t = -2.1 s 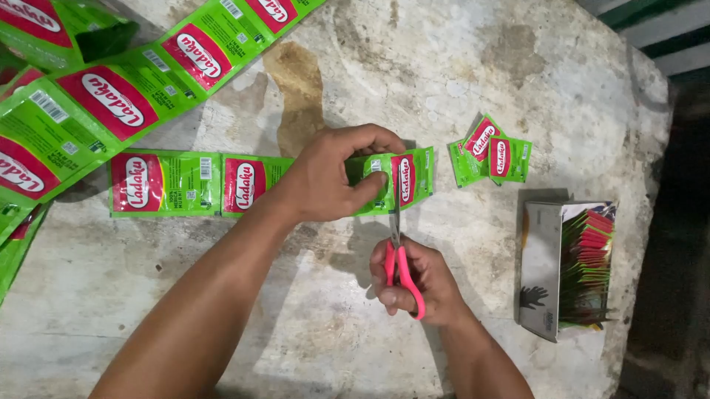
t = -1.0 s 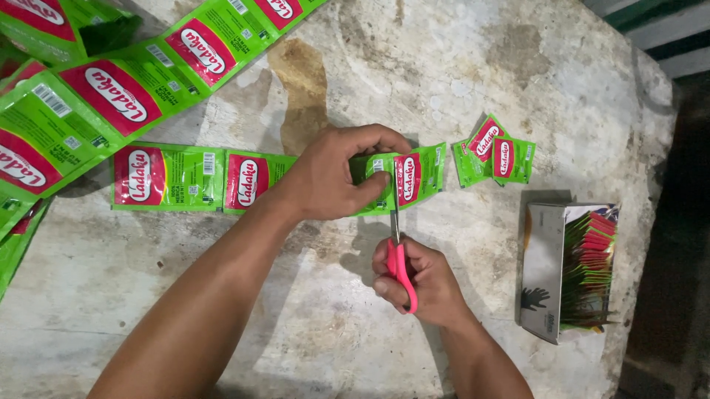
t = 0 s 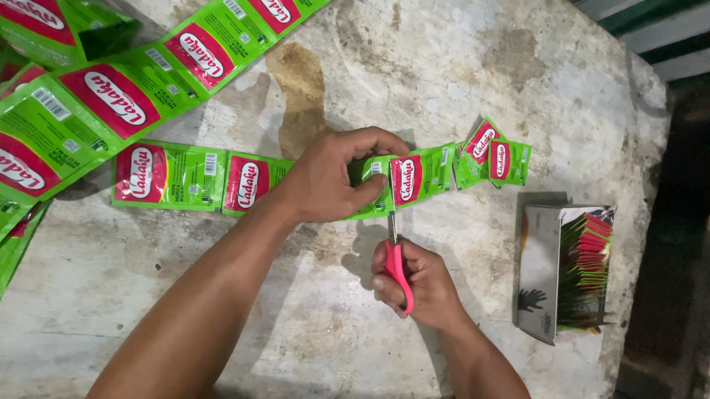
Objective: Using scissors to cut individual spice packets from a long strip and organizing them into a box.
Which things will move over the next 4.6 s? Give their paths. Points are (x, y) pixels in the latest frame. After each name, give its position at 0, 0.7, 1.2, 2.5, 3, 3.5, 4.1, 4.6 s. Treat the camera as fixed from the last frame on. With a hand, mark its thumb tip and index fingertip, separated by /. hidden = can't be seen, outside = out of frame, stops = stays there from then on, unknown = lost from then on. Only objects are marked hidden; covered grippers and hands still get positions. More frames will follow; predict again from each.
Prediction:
pink-handled scissors: (395, 255) (399, 251) (399, 251) (497, 259) (434, 216) (428, 228) (551, 244) (573, 223)
short strip of green spice packets: (257, 183) (263, 186) (262, 187) (385, 170) (357, 247) (329, 227) (302, 215) (302, 215)
green Ladaku spice packet: (423, 175) (426, 184) (428, 187) (486, 158) (486, 158) (486, 158) (487, 162) (483, 158)
left hand: (383, 183)/(408, 157) (390, 191)/(415, 160) (391, 192)/(417, 161) (496, 156)/(493, 114) (454, 177)/(449, 162) (427, 208)/(416, 185) (480, 181)/(486, 142) (482, 168)/(480, 150)
right hand: (373, 282)/(373, 265) (375, 282)/(376, 263) (376, 278)/(377, 266) (495, 321)/(459, 277) (399, 237)/(416, 213) (387, 265)/(407, 234) (509, 234)/(520, 223) (542, 200)/(548, 203)

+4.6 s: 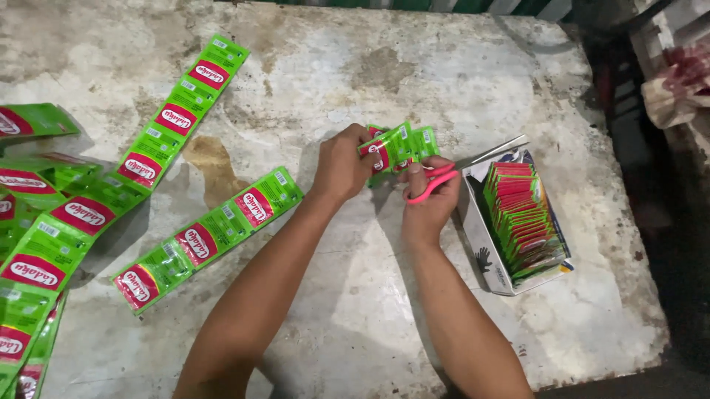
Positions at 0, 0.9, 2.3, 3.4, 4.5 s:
pink-handled scissors: (455, 170) (400, 170) (418, 173) (415, 174) (424, 169)
green Ladaku spice packet: (387, 150) (364, 179) (384, 162) (378, 165) (389, 158)
left hand: (376, 158)/(368, 144) (329, 176)/(334, 179) (350, 189)/(358, 189) (341, 187)/(349, 195) (336, 184)/(342, 188)
right hand: (416, 162)/(429, 162) (360, 192)/(375, 171) (371, 175)/(388, 166) (366, 179)/(389, 165) (374, 170)/(392, 163)

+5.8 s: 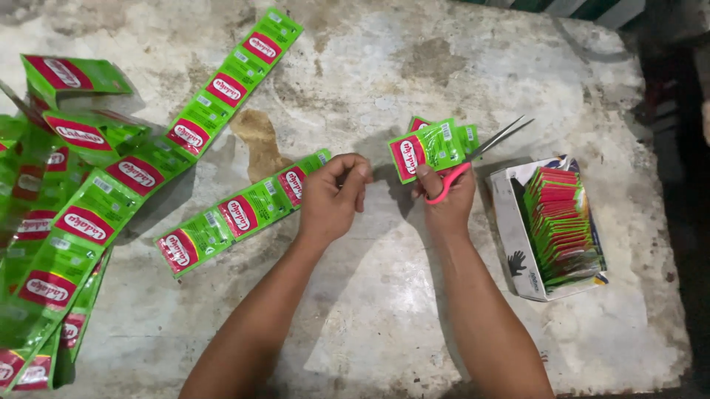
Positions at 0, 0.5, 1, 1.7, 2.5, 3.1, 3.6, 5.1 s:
pink-handled scissors: (467, 164) (435, 175) (489, 163) (384, 211) (367, 227) (441, 178) (463, 268) (429, 236)
short strip of green spice packets: (244, 212) (244, 212) (244, 212) (262, 198) (284, 163) (300, 181) (298, 183) (267, 184)
green Ladaku spice packet: (426, 151) (386, 161) (409, 143) stops
green Ladaku spice packet: (302, 178) (302, 178) (302, 178) (316, 178) (336, 133) (353, 165) (343, 168) (337, 191)
right hand: (417, 164)/(436, 157) (390, 187)/(409, 162) (446, 159)/(471, 164) (354, 235)/(360, 211) (360, 274)/(353, 255) (409, 187)/(431, 164) (430, 295)/(466, 262) (330, 181)/(329, 178)

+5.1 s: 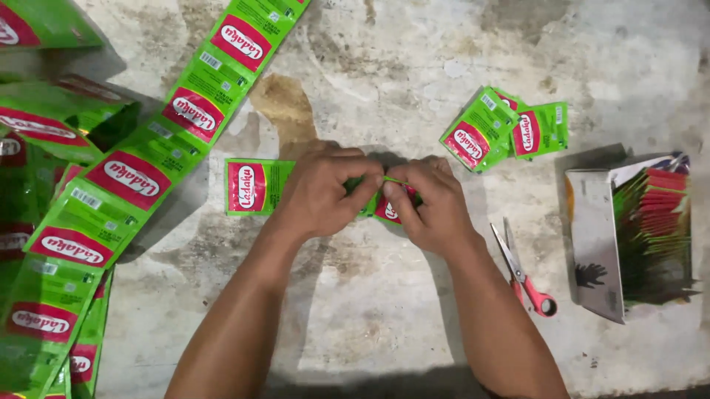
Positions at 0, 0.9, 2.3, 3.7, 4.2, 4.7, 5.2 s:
short strip of green spice packets: (305, 188) (320, 196) (310, 202) (295, 200) (297, 199) (297, 200) (304, 203)
green Ladaku spice packet: (399, 204) (403, 205) (396, 214) (395, 212) (396, 210) (398, 206) (502, 142)
left hand: (376, 178)/(384, 184) (383, 176)/(393, 181) (372, 209)/(377, 203) (369, 227)/(342, 221) (367, 227)/(338, 220) (361, 222)/(343, 214) (344, 179)/(339, 173)
right hand: (386, 185)/(384, 181) (392, 184)/(392, 188) (375, 209)/(386, 213) (379, 218)/(382, 208) (377, 217)/(381, 208) (377, 214)/(380, 202) (518, 135)/(528, 127)

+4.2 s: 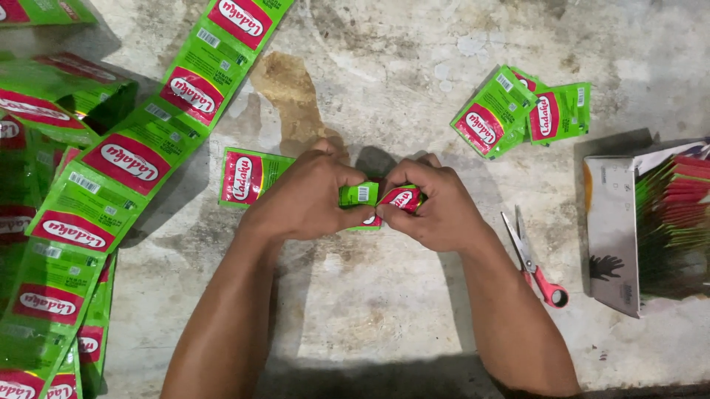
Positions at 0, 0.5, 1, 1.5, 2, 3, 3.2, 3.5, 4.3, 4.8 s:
pink-handled scissors: (532, 267) (532, 267) (532, 267) (541, 294) (698, 390) (664, 328) stops
short strip of green spice packets: (300, 188) (300, 189) (306, 193) (279, 178) (342, 158) (386, 150) (418, 184) (435, 176) (283, 175) (266, 183)
green Ladaku spice packet: (403, 199) (405, 195) (516, 128) (514, 134) stops
left hand: (372, 218)/(342, 211) (366, 212)/(347, 204) (348, 168)/(343, 162) (364, 156)/(345, 156) (326, 163)/(341, 139) unknown
right hand: (382, 208)/(387, 199) (383, 205)/(386, 193) (535, 121)/(547, 113) (520, 335)/(547, 299) outside/(679, 390) (392, 188)/(389, 149) (424, 188)/(440, 146) (465, 177)/(481, 166) (409, 164)/(417, 138) (400, 179)/(404, 155)

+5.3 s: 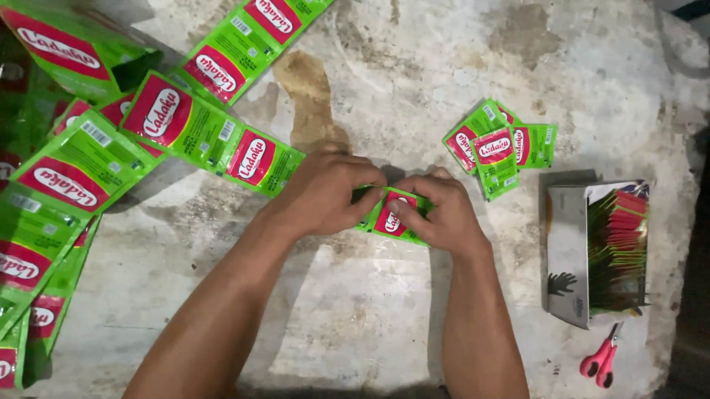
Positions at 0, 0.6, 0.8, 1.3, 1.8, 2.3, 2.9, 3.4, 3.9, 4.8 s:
short strip of green spice packets: (272, 166) (274, 201) (274, 200) (277, 202) (277, 203) (263, 182) (251, 195) (251, 197) (251, 197) (277, 196)
green Ladaku spice packet: (401, 215) (405, 220) (405, 218) (407, 217) (408, 215) (403, 211) (404, 211) (407, 208) (421, 205) (496, 144)
left hand: (380, 190)/(376, 196) (384, 198)/(387, 207) (384, 194)/(387, 204) (385, 194)/(387, 203) (384, 191)/(393, 198) (380, 223)/(375, 200) (378, 217)/(358, 218) (378, 206)/(371, 209) (372, 201)/(372, 202) (375, 184)/(390, 155)
right hand: (392, 203)/(393, 194) (394, 202)/(394, 202) (394, 201)/(394, 201) (398, 198)/(395, 197) (402, 194)/(398, 195) (385, 223)/(398, 206) (387, 221)/(397, 218) (389, 214)/(395, 209) (400, 209)/(404, 203) (393, 183)/(401, 158)

